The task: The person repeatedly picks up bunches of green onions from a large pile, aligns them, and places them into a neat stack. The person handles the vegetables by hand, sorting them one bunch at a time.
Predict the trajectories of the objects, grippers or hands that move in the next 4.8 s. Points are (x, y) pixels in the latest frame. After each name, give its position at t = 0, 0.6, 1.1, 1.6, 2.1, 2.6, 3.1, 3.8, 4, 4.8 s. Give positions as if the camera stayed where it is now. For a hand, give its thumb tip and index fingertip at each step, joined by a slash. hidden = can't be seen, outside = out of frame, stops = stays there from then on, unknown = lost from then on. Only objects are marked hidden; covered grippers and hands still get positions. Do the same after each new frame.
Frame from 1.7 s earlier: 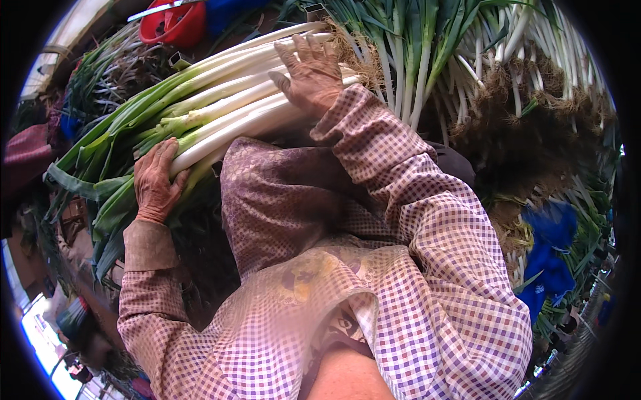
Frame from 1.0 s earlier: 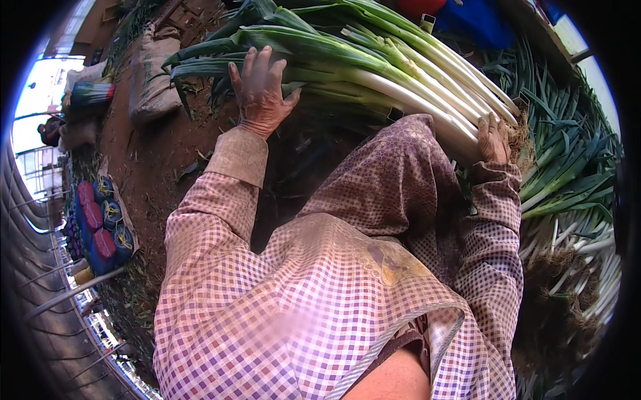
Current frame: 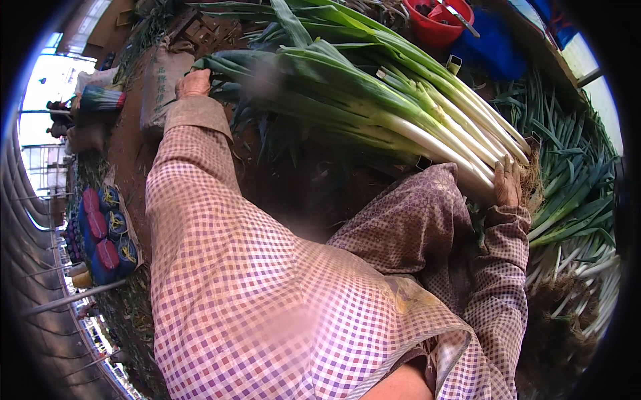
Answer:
pair of green onions: (566, 230) (566, 230) (566, 230) (536, 233) (554, 247) (565, 325) (532, 360) (532, 336) (532, 340) (527, 360)
left hand: (202, 77)/(201, 76) (455, 157)/(467, 130) (436, 156)/(454, 132) (428, 159)/(453, 134) (421, 151)/(443, 128) (489, 193)/(499, 170) (522, 281)/(515, 276) (516, 277)/(511, 277) (517, 292)/(510, 290) (511, 289)/(505, 294)
right hand: (497, 164)/(507, 155) (494, 161)/(505, 154) (544, 237)/(546, 234) (469, 252)/(473, 260) (486, 278)/(486, 275) (498, 332)/(498, 313) (443, 359)/(459, 340) (421, 347)/(453, 334) (430, 347)/(452, 329) (514, 313)/(514, 303)

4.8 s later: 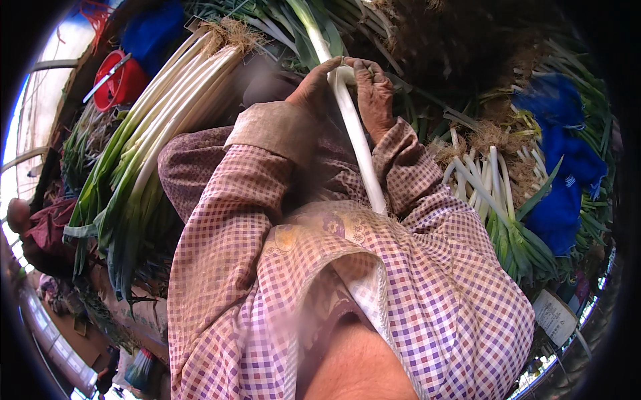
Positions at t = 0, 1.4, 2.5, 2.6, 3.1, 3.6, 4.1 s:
pair of green onions: (330, 66) (384, 79) (191, 36) (128, 74) (129, 146) (125, 138) (138, 129)
left hand: (341, 61)/(350, 69) (349, 80)/(350, 83) (100, 44)/(120, 16) (48, 120)/(56, 84) (121, 160)/(131, 156) (119, 150)/(107, 141) (124, 137)/(117, 140)
right hand: (360, 62)/(351, 60) (409, 112)/(395, 110) (357, 144)/(335, 89) (313, 91)/(278, 49) (191, 54)/(184, 53) (187, 59)/(185, 62) (179, 70)/(178, 61)

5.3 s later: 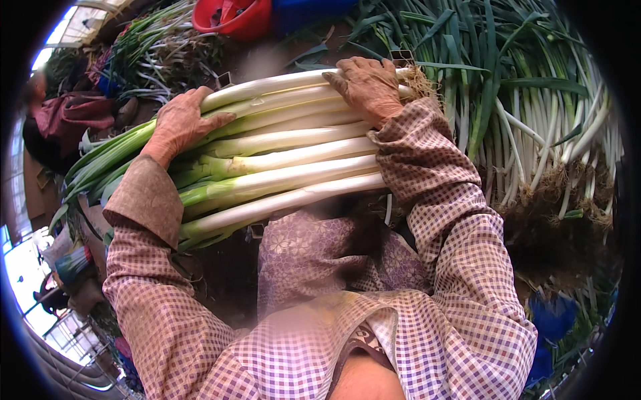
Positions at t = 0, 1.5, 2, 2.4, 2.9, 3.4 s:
pair of green onions: (232, 106) (217, 105) (233, 94) (225, 96) stops
single green onion: (479, 125) (479, 125) (479, 125) (479, 125) (483, 142) (486, 140)
left hand: (231, 113)/(207, 99) (156, 110)/(151, 105) (212, 114)/(210, 105) (201, 119)/(199, 108) (201, 124)/(198, 111) (208, 119)/(204, 107)
right hand: (328, 73)/(341, 64) (356, 66)/(351, 60) (372, 49)/(363, 40) (462, 187)/(465, 189) (458, 206)/(459, 204) (462, 208)/(462, 204)

